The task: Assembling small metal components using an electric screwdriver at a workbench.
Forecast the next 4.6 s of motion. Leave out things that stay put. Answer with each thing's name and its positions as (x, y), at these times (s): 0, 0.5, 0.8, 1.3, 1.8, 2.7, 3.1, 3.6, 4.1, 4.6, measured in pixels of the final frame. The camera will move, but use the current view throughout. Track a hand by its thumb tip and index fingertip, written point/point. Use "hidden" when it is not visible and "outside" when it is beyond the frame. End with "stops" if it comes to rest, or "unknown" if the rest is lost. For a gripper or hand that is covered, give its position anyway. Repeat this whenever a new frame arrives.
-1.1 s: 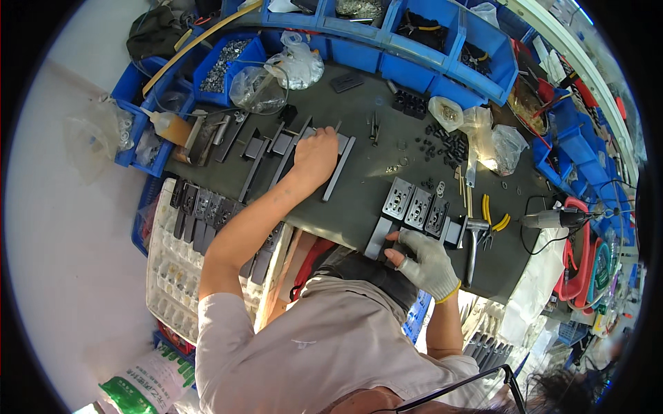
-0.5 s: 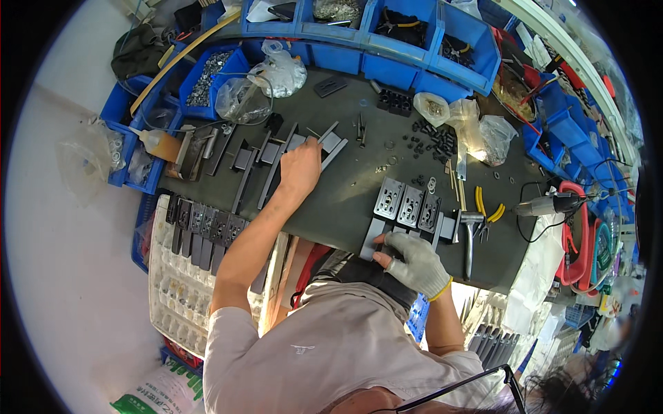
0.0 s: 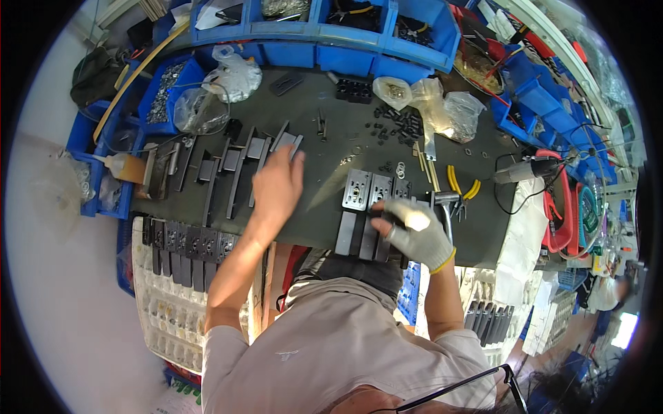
dark gray metal door handle: (352, 207) (333, 204) (308, 222) (302, 229) (317, 232) (299, 245) (311, 219) (339, 160) (326, 163) (326, 163)
dark gray metal door handle: (377, 202) (377, 202) (377, 202) (377, 202) (377, 202) (377, 202) (377, 202) (377, 202) (377, 202) (360, 211)
thin metal spindle bar: hidden hidden hidden (328, 163) hidden hidden hidden hidden (309, 146) (309, 146)
left hand: (301, 156)/(293, 150) (312, 184)/(324, 184) (294, 207)/(306, 205) (294, 207)/(307, 203) (295, 192)/(324, 196) (272, 208)/(301, 218) (296, 205)/(310, 212) (345, 147)/(332, 148) (359, 179)/(350, 174) (333, 200)/(338, 198)
right hand: (378, 226)/(382, 209) (325, 139)/(336, 135) (337, 138)/(348, 134) (350, 181)/(352, 177) (330, 218)/(334, 206) (329, 181)/(325, 171) (361, 159)/(358, 155) (394, 148)/(394, 142) (388, 154)/(389, 149) (321, 125)/(322, 119)

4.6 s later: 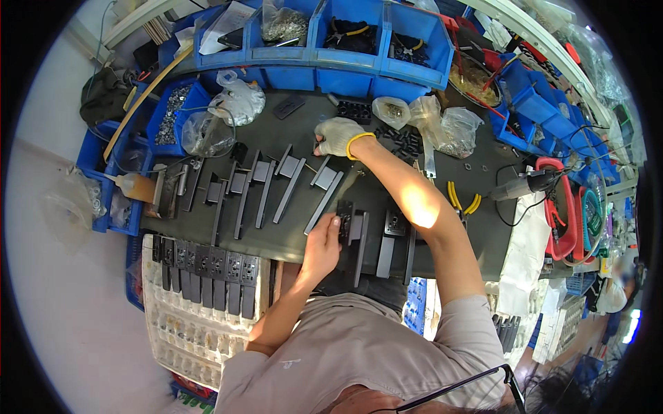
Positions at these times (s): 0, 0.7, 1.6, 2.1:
dark gray metal door handle: (353, 233) (332, 247) (339, 253) (351, 250)
thin metal spindle bar: (316, 143) (357, 222) (341, 231) hidden
left hand: (335, 219)/(340, 217) (320, 217)/(340, 218) (322, 204)/(357, 221) (350, 217)/(358, 229)
right hand: (322, 146)/(323, 140) (386, 234)/(383, 220) (359, 257)/(353, 232) (371, 270)/(375, 236)

